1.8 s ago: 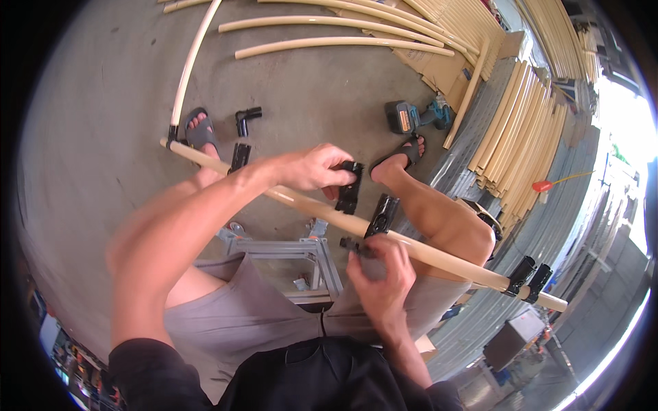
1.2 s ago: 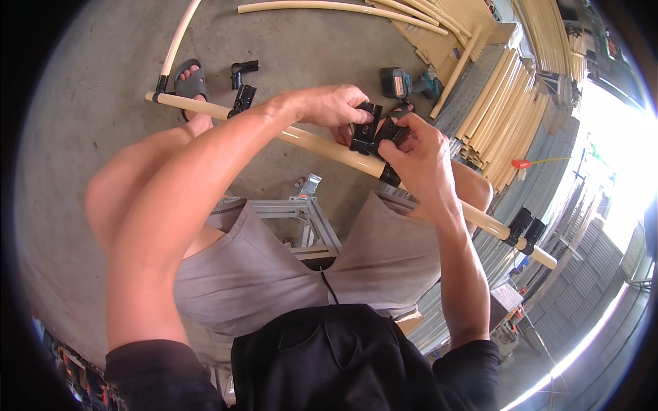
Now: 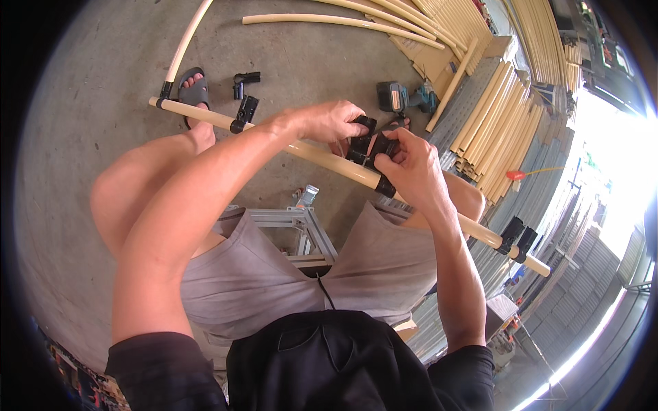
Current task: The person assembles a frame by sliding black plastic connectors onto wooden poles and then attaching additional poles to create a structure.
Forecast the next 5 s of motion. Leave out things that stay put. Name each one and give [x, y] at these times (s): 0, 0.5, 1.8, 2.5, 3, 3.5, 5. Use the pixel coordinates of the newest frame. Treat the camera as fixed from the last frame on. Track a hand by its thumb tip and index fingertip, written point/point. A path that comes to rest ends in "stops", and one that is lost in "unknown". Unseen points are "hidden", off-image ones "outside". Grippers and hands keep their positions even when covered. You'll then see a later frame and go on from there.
long beige pole frame with black connectors: [351, 170] [351, 170] [326, 162] [328, 163] [338, 165] stops
black connector half: [361, 139] [365, 148] [367, 147] [364, 142] [357, 152] [356, 156] hidden
black connector half: [382, 148] [385, 146] [364, 158] [365, 149] [362, 152] [354, 167] [356, 168]
left hand: [370, 131]/[364, 137] [368, 149]/[357, 152] [380, 127]/[369, 152] [373, 120]/[367, 150] [346, 167]/[361, 159] [353, 159]/[363, 159] [372, 134]/[371, 154]
right hand: [383, 158]/[388, 145] [387, 156]/[390, 141] [358, 169]/[368, 153] [359, 159]/[368, 146] [357, 151]/[367, 136] [368, 164]/[359, 156] [372, 163]/[371, 156]

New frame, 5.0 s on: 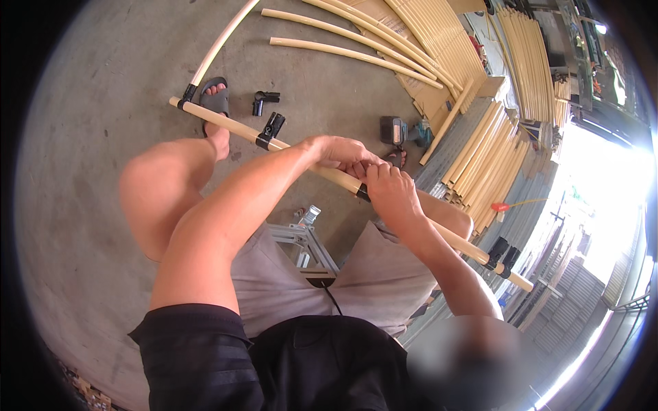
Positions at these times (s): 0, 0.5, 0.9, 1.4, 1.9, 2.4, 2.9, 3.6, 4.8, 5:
long beige pole frame with black connectors: [350, 183] [348, 183] [348, 181] [348, 183] [345, 181] [337, 178] [339, 179] [345, 181] [338, 163] [341, 168]
black connector half: [365, 190] [363, 189] [363, 188] [361, 190] [363, 184] [366, 178] [368, 171] [372, 185] hidden hidden
left hand: [381, 162]/[378, 180] [387, 164]/[380, 179] [384, 161]/[380, 175] [384, 162]/[379, 175] [376, 161]/[366, 174] [371, 158]/[360, 172] [378, 160]/[369, 174] [380, 163]/[372, 177] [361, 150]/[350, 159] [363, 150]/[352, 158]
right hand: [379, 187]/[379, 181] [365, 188]/[379, 180] [373, 183]/[379, 177] [370, 188]/[377, 178] [361, 189]/[370, 176] [363, 185]/[369, 174] [360, 184]/[364, 174] [370, 188]/[374, 179] [300, 148]/[305, 142] [303, 137]/[310, 129]

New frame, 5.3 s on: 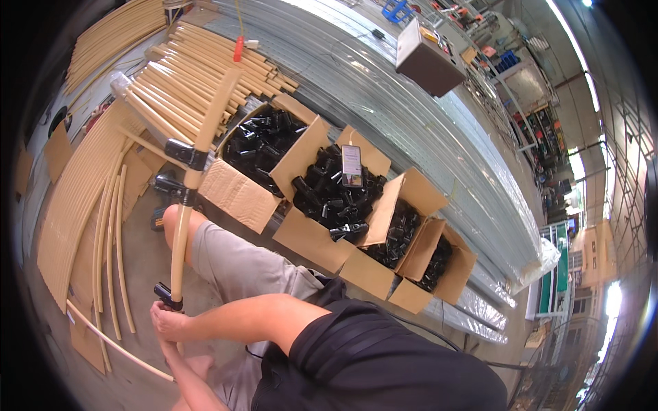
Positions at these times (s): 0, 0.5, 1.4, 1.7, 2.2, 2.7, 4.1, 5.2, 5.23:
long beige pole frame with black connectors: [177, 293] [166, 305] [177, 325] stops
black connector half: hidden [178, 333] [166, 324] stops
black connector half: hidden hidden [245, 232] [169, 339] [167, 331] [173, 340] [176, 335] [158, 357] [159, 357]
black connector half: hidden hidden [247, 226] [168, 334] [163, 327] [168, 336] [173, 332] [157, 353] [157, 353]
left hand: [155, 303]/[166, 302] [148, 316]/[163, 315] [214, 308]/[206, 295] [183, 348]/[169, 334] [176, 345]/[170, 333] [180, 348]/[173, 339] [181, 341]/[173, 328] [168, 360]/[160, 352] [169, 361]/[162, 353]
right hand: [167, 326]/[162, 318] [396, 185]/[393, 188] [254, 248]/[246, 227] [187, 345]/[159, 329] [165, 334]/[165, 330] [171, 339]/[169, 337] [175, 332]/[174, 324] [158, 355]/[159, 349] [159, 356]/[158, 351]

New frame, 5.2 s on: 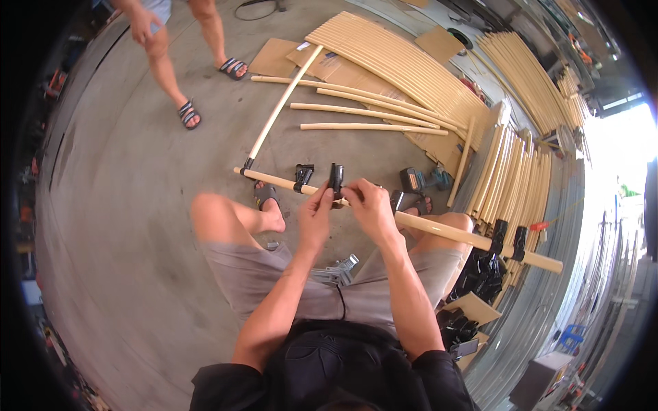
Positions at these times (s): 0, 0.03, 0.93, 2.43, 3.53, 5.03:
black connector half: [333, 182] [333, 182] [405, 233] [304, 213] [311, 181] [305, 178]
black connector half: [338, 182] [338, 182] [411, 230] [309, 194] [296, 172] [296, 174]
left hand: [326, 191]/[330, 182] [323, 191]/[328, 182] [418, 211]/[429, 212] [297, 217]/[305, 216] [290, 188]/[305, 180] [296, 181]/[307, 177]
right hand: [345, 188]/[348, 190] [344, 189]/[347, 188] [443, 262]/[449, 258] [313, 189]/[311, 184] [292, 164]/[299, 161] [291, 169]/[294, 166]

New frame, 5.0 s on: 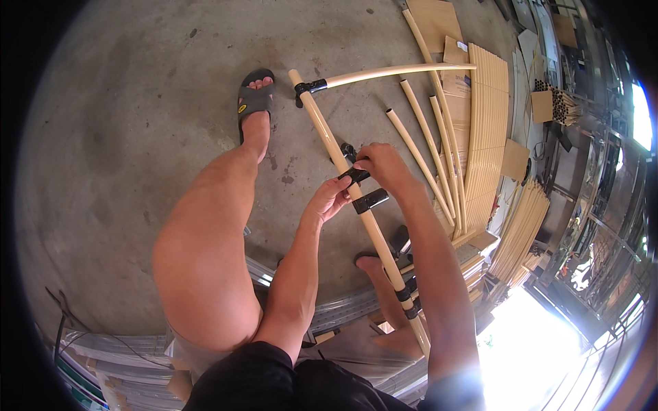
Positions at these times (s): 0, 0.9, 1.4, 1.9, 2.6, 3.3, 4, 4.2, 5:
black connector half: [353, 180] [359, 171] [341, 187] [356, 182] stops
black connector half: [355, 174] [429, 185] [342, 181] [356, 176] stops
left hand: [344, 176]/[354, 178] [314, 164]/[351, 176] [311, 164]/[348, 175] [314, 164]/[357, 176] [340, 177]/[354, 176] [344, 177]/[355, 176] [342, 172]/[354, 173] [331, 166]/[354, 169] [339, 176]/[355, 175]
right hand: [357, 164]/[360, 161] [424, 185]/[421, 177] [344, 172]/[349, 169] [364, 166]/[366, 161] [365, 164]/[366, 163] [363, 163]/[365, 158] [365, 162]/[368, 157] [358, 164]/[358, 160] [361, 164]/[360, 160]

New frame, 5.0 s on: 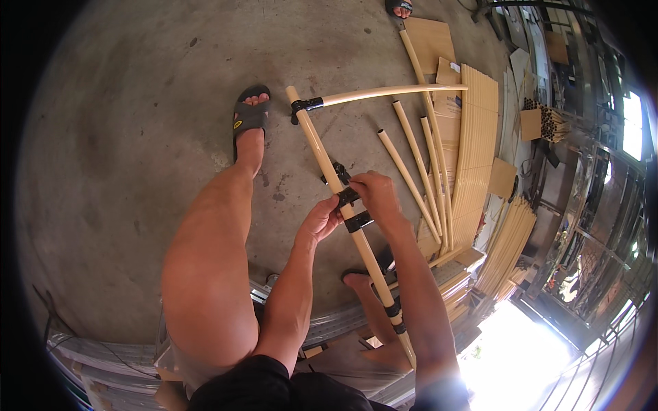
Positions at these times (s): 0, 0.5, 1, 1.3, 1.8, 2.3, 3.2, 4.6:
long beige pole frame with black connectors: [369, 257] [369, 257] [369, 257] [369, 257] [372, 255] [354, 240] [345, 220] [371, 251]
left hand: [332, 195]/[347, 194] [335, 195]/[347, 195] [338, 197]/[350, 197] [349, 195]/[354, 201] [347, 189]/[355, 195] [325, 186]/[334, 183] [330, 187]/[340, 184] [342, 187]/[355, 192]
right hand: [355, 185]/[355, 180] [358, 183]/[360, 178] [362, 185]/[363, 181] [371, 184]/[370, 176] [359, 199]/[359, 196] [335, 198]/[335, 191] [338, 204]/[342, 191] [360, 200]/[359, 195]

